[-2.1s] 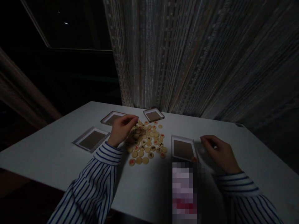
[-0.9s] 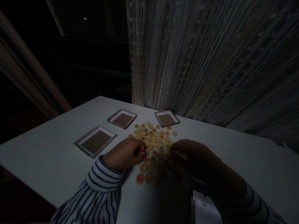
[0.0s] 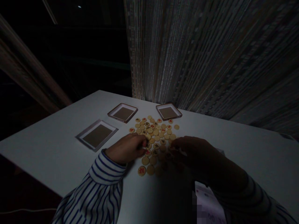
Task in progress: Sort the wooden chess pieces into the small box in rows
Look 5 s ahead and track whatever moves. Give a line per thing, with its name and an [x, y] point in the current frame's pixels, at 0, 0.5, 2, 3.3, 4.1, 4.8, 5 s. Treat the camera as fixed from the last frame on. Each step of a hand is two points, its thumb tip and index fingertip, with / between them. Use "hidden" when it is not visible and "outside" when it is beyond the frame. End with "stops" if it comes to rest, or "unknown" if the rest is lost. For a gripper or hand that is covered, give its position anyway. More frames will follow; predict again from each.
round wooden chess piece with red character: [148, 153] [149, 152] [153, 142] [164, 141] [215, 146] [221, 156] [223, 157]
left hand: [144, 150]/[143, 150] [148, 153]/[147, 153] [153, 144]/[157, 141] [164, 145]/[165, 136] [215, 153]/[213, 138] [220, 161]/[213, 149] [225, 162]/[213, 149]
right hand: [175, 152]/[175, 154] [175, 153]/[175, 155] [175, 152]/[175, 152] [196, 155]/[189, 147] [230, 154]/[219, 146] [231, 166]/[221, 157] [231, 165]/[219, 155]

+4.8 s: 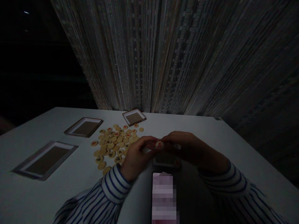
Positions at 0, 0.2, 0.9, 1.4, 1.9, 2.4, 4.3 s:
round wooden chess piece with red character: [159, 145] [159, 145] [159, 145] [163, 146] [170, 148] hidden hidden
left hand: [159, 149]/[157, 141] [160, 148]/[156, 141] [157, 146]/[153, 142] [152, 146]/[155, 144] [151, 153]/[157, 149] [149, 156]/[157, 153] [149, 156]/[156, 153]
right hand: [164, 150]/[161, 145] [163, 149]/[159, 145] [162, 150]/[159, 145] [165, 149]/[162, 146] [172, 150]/[170, 150] [176, 159]/[172, 158] [173, 163]/[171, 163]

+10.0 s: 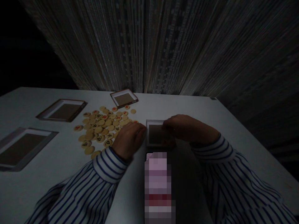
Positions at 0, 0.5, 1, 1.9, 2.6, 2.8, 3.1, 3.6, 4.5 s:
left hand: [144, 129]/[145, 131] [136, 121]/[137, 125] [127, 118]/[129, 123] [84, 109]/[85, 110] [62, 106]/[70, 106] [60, 106]/[67, 105] [63, 98]/[70, 101] [77, 114]/[81, 116] [92, 139]/[95, 131]
right hand: [168, 130]/[165, 131] [166, 121]/[161, 121] [165, 125]/[163, 127] [172, 128]/[166, 124] [173, 127]/[170, 123] [170, 129]/[167, 125] [166, 132]/[164, 127] [137, 120]/[134, 118] [109, 122]/[108, 123]

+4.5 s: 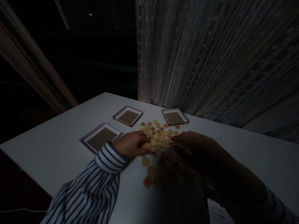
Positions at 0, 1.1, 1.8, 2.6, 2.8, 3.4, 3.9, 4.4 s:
round wooden chess piece with red character: [146, 146] [147, 134] [148, 131] [147, 127] [145, 125] [153, 131] [165, 144] [163, 145]
left hand: [150, 152]/[150, 143] [147, 136]/[150, 133] [150, 133]/[153, 129] [147, 126]/[149, 123] [146, 123]/[147, 120] [153, 128]/[155, 128] [167, 142]/[166, 140] [168, 151]/[165, 143]
right hand: [178, 146]/[174, 145] [179, 148]/[175, 147] [178, 149]/[175, 149] [177, 149]/[176, 149] [177, 149]/[176, 150] [176, 148]/[174, 148] [172, 148]/[169, 147] [173, 149]/[171, 149]

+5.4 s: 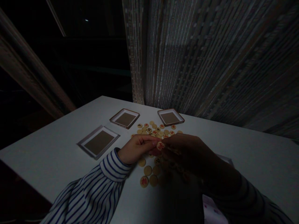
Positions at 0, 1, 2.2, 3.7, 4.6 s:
round wooden chess piece with red character: [161, 146] [167, 151] [224, 157] hidden hidden
left hand: [162, 144]/[163, 143] [166, 152]/[167, 147] [230, 159]/[221, 153] [201, 171]/[202, 170] [203, 177]/[204, 175]
right hand: [164, 148]/[161, 150] [170, 157]/[167, 154] [227, 165]/[216, 153] [225, 182]/[219, 185] [218, 184]/[213, 183]

